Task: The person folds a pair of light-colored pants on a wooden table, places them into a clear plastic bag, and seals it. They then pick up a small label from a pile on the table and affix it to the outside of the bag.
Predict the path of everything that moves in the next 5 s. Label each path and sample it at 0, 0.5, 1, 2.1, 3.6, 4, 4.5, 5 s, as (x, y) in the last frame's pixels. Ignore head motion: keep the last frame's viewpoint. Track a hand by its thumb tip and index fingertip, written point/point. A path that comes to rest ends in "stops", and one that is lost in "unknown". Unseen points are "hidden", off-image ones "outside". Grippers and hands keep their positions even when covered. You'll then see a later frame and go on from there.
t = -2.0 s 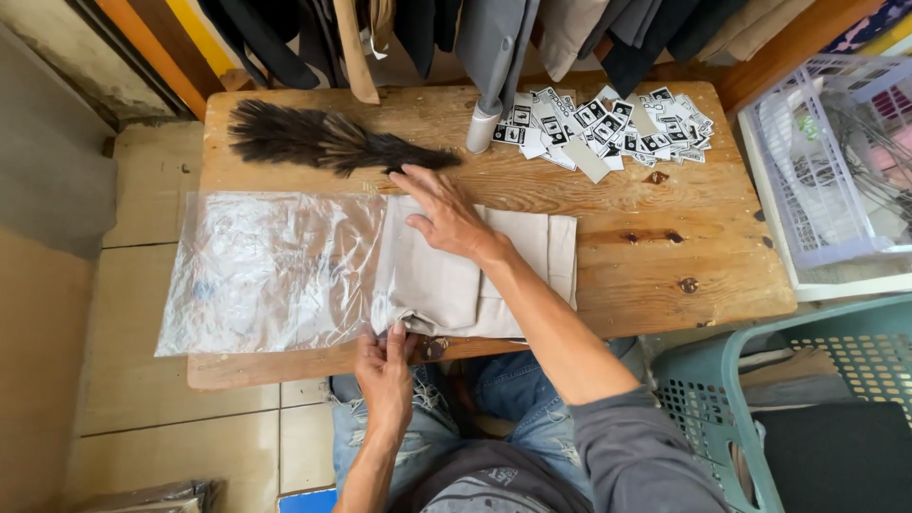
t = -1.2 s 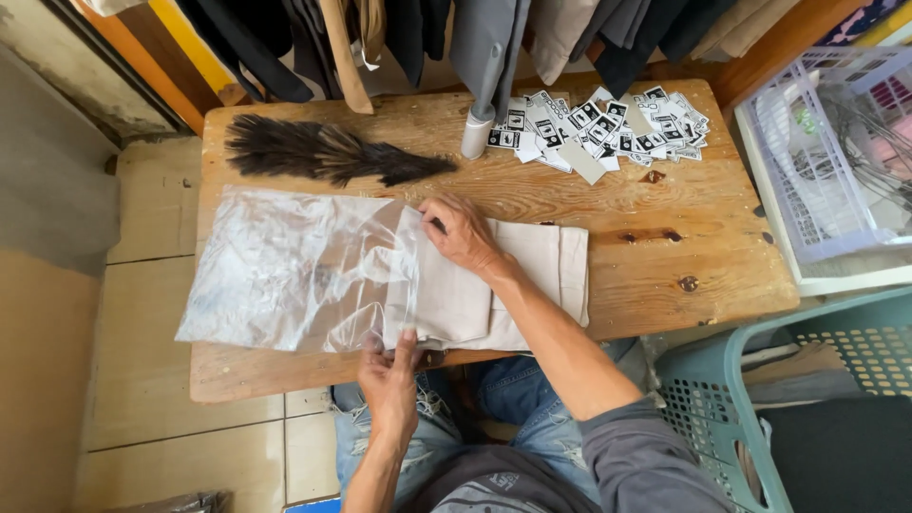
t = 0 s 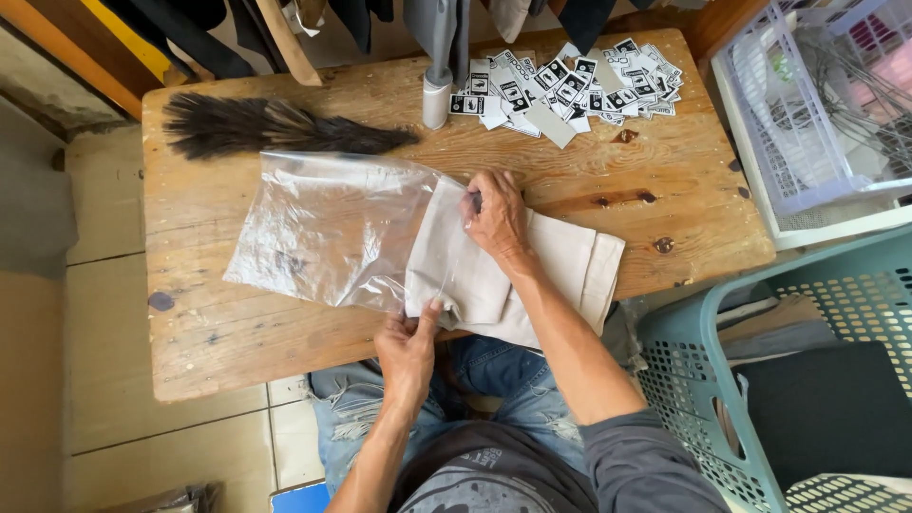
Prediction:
folded light beige pants: (510, 268) (510, 268) (504, 264) (489, 256) (478, 253) (479, 250) (475, 250) (463, 255)
clear plastic bag: (349, 235) (345, 231) (342, 232) (323, 235) (310, 245) stops
left hand: (435, 301)/(426, 298) (433, 296)/(423, 298) (432, 299)/(421, 302) (416, 294)/(405, 290) (405, 296)/(397, 293) (405, 293)/(396, 293) (413, 288)/(401, 290) (412, 303)/(402, 303)
right hand: (468, 192)/(472, 192) (489, 216)/(502, 190) (470, 198)/(466, 192) (556, 236)/(587, 212) (421, 260)/(415, 277) (433, 346)/(424, 305) (443, 305)/(430, 300) (453, 212)/(451, 187)

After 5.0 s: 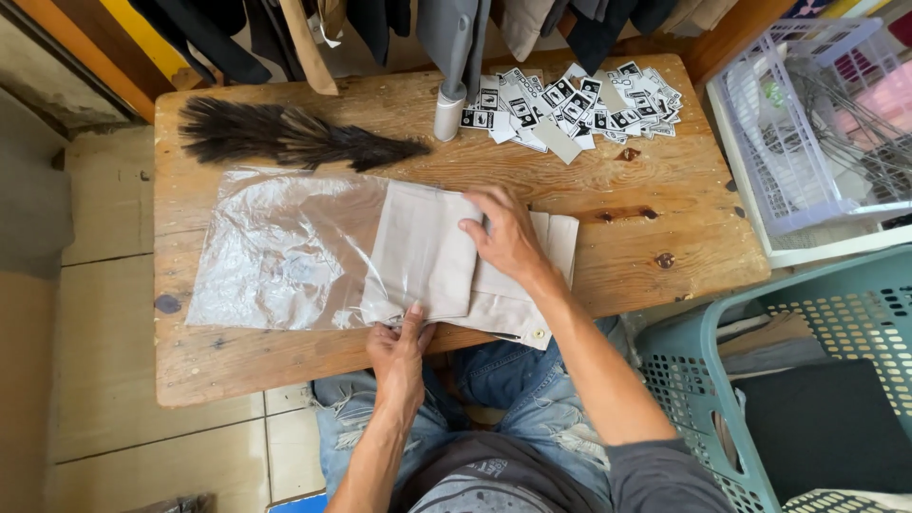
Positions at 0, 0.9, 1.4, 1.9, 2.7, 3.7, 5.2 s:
folded light beige pants: (472, 262) (473, 265) (474, 266) (476, 262) (442, 258) (420, 253) (326, 253)
left hand: (419, 309)/(408, 310) (416, 309)/(399, 335) (421, 307)/(409, 301) (424, 295)/(413, 314) (425, 306)/(416, 323) (422, 310)/(410, 313) (437, 304)/(438, 309)
right hand: (463, 220)/(462, 195) (441, 192)/(442, 191) (435, 195)/(455, 195) (551, 252)/(579, 231) (425, 213)/(422, 176) (502, 261)/(522, 236) (415, 250)/(434, 224)

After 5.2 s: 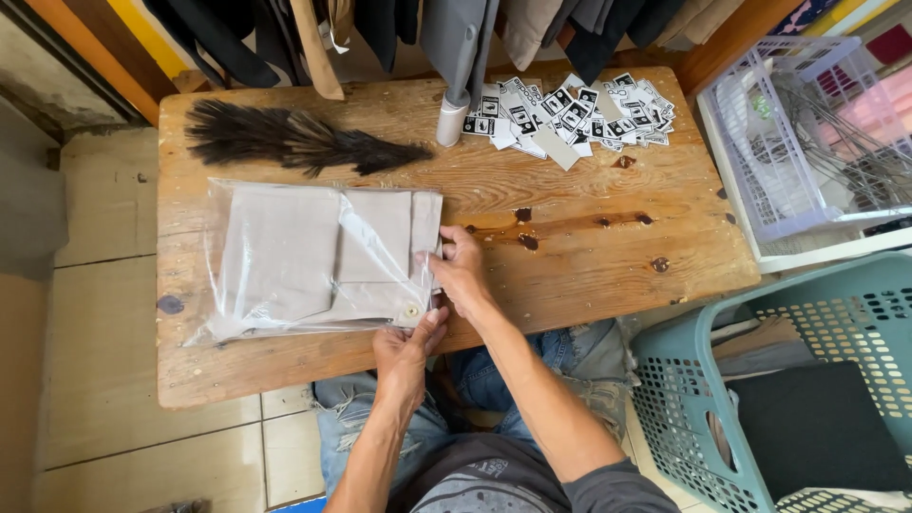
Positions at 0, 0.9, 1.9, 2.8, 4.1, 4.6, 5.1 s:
folded light beige pants: (331, 256) (465, 255) (456, 249) (455, 249) (455, 249) (454, 251) (466, 234)
clear plastic bag: (322, 261) (465, 259) (460, 251) (462, 251) (462, 251) (461, 253) (468, 236)
left hand: (442, 308)/(442, 313) (454, 391)/(455, 353) (412, 274)/(394, 236) (456, 236)/(446, 190) (444, 308)/(403, 243) (438, 308)/(413, 263) (441, 301)/(415, 259)
right hand: (419, 255)/(437, 230) (562, 242)/(560, 242) (547, 219)/(560, 190) (461, 238)/(495, 190) (466, 239)/(483, 202) (524, 220)/(547, 206) (516, 224)/(537, 179)

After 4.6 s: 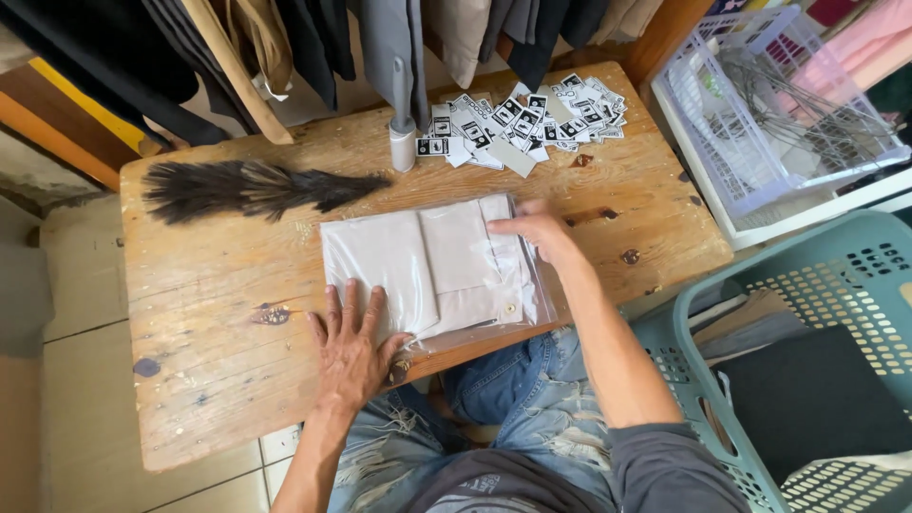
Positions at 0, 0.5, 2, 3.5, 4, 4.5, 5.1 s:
folded light beige pants: (425, 271) (423, 255) (406, 265) stops
clear plastic bag: (432, 272) (426, 257) (408, 273) (420, 274) stops
small black-and-white label: (512, 157) (512, 157) (512, 157) (562, 298) (537, 207) (523, 174) (534, 198)
left hand: (409, 331)/(380, 290) (410, 325)/(381, 286) (359, 231)/(322, 192) (385, 334)/(374, 297) (408, 367)/(389, 324) (418, 378)/(394, 326) (421, 389)/(408, 349)
right hand: (487, 232)/(511, 214) (465, 240)/(480, 194) (420, 265)/(430, 217) (572, 310)/(582, 303) (557, 219)/(554, 211) (545, 178)/(547, 169) (558, 205)/(561, 190)

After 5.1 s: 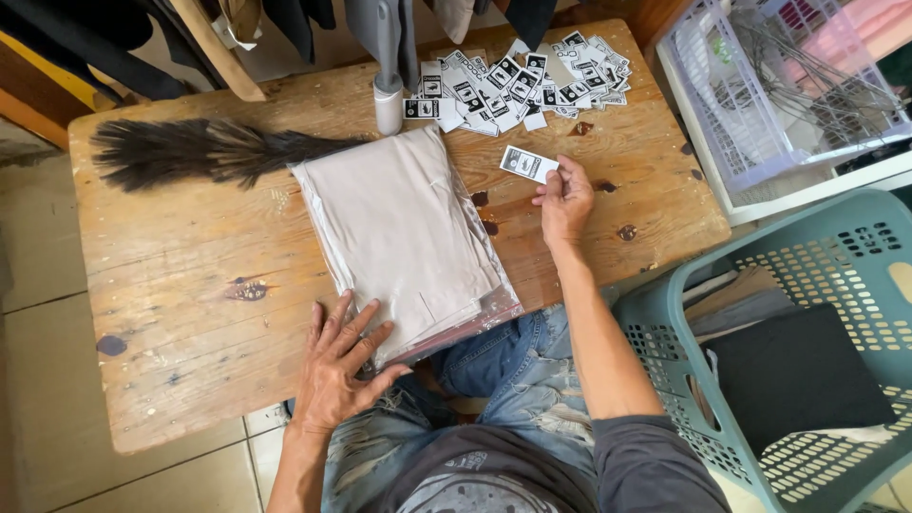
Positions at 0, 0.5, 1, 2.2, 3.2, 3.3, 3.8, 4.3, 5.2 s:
small black-and-white label: (529, 165) (530, 224) (492, 356) (420, 296) (397, 249) (397, 249) (395, 240) stops
left hand: (407, 368)/(393, 327) (407, 358)/(400, 341) (396, 345)/(398, 340) (401, 359)/(395, 347) (406, 360)/(390, 340) (403, 354)/(389, 338) (388, 337)/(388, 325) (385, 363)/(382, 348) (360, 350)/(342, 355)
right hand: (553, 172)/(558, 157) (555, 232)/(561, 215) (521, 347)/(525, 338) (409, 355)/(413, 303) (387, 322)/(398, 269) (386, 326)/(399, 271) (407, 325)/(411, 268) (466, 374)/(466, 345) (499, 294)/(507, 286)

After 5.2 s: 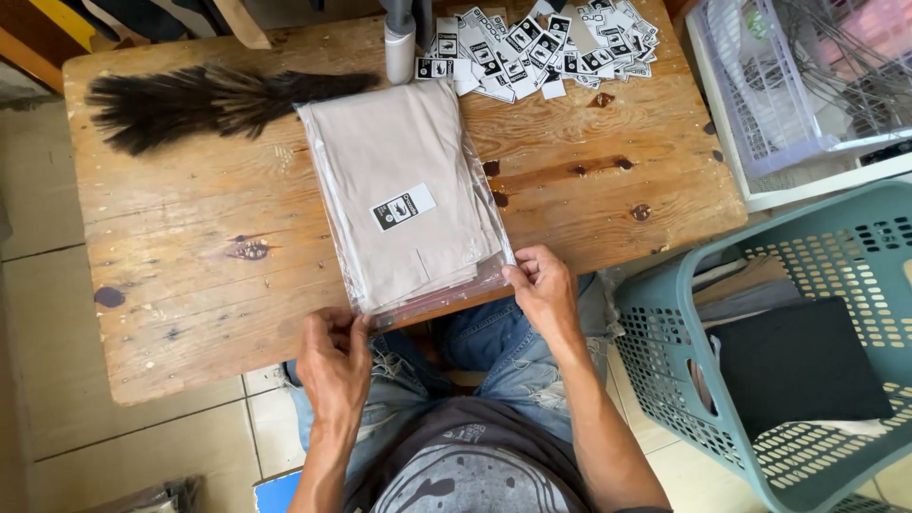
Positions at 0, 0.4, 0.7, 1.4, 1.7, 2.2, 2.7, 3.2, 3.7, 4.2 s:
folded light beige pants: (400, 195) (403, 198) (408, 204) (405, 208) (406, 206) (407, 211) (406, 211) (400, 189) (392, 173) (395, 176)
clear plastic bag: (405, 204) (406, 207) (409, 213) (408, 215) (409, 214) (410, 218) (410, 219) (403, 196) (396, 181) (399, 184)
small black-and-white label: (402, 207) (405, 208) (407, 214) (405, 216) (408, 216) (409, 222) (407, 223) (405, 205) (396, 185) (396, 184)
left hand: (363, 317)/(344, 320) (362, 321)/(343, 326) (359, 323)/(333, 336) (349, 333)/(336, 353) (362, 328)/(337, 345) (383, 337)/(356, 344) (418, 360)/(395, 362) (405, 300)/(380, 258) (399, 284)/(370, 236) (478, 297)/(474, 267)
right hand: (506, 268)/(514, 261) (509, 272)/(513, 267) (509, 285)/(517, 283) (516, 283)/(523, 277) (519, 284)/(526, 278) (521, 288)/(528, 282) (493, 283)/(511, 252) (443, 260)/(458, 208) (460, 231)/(479, 178) (503, 249)/(508, 190)

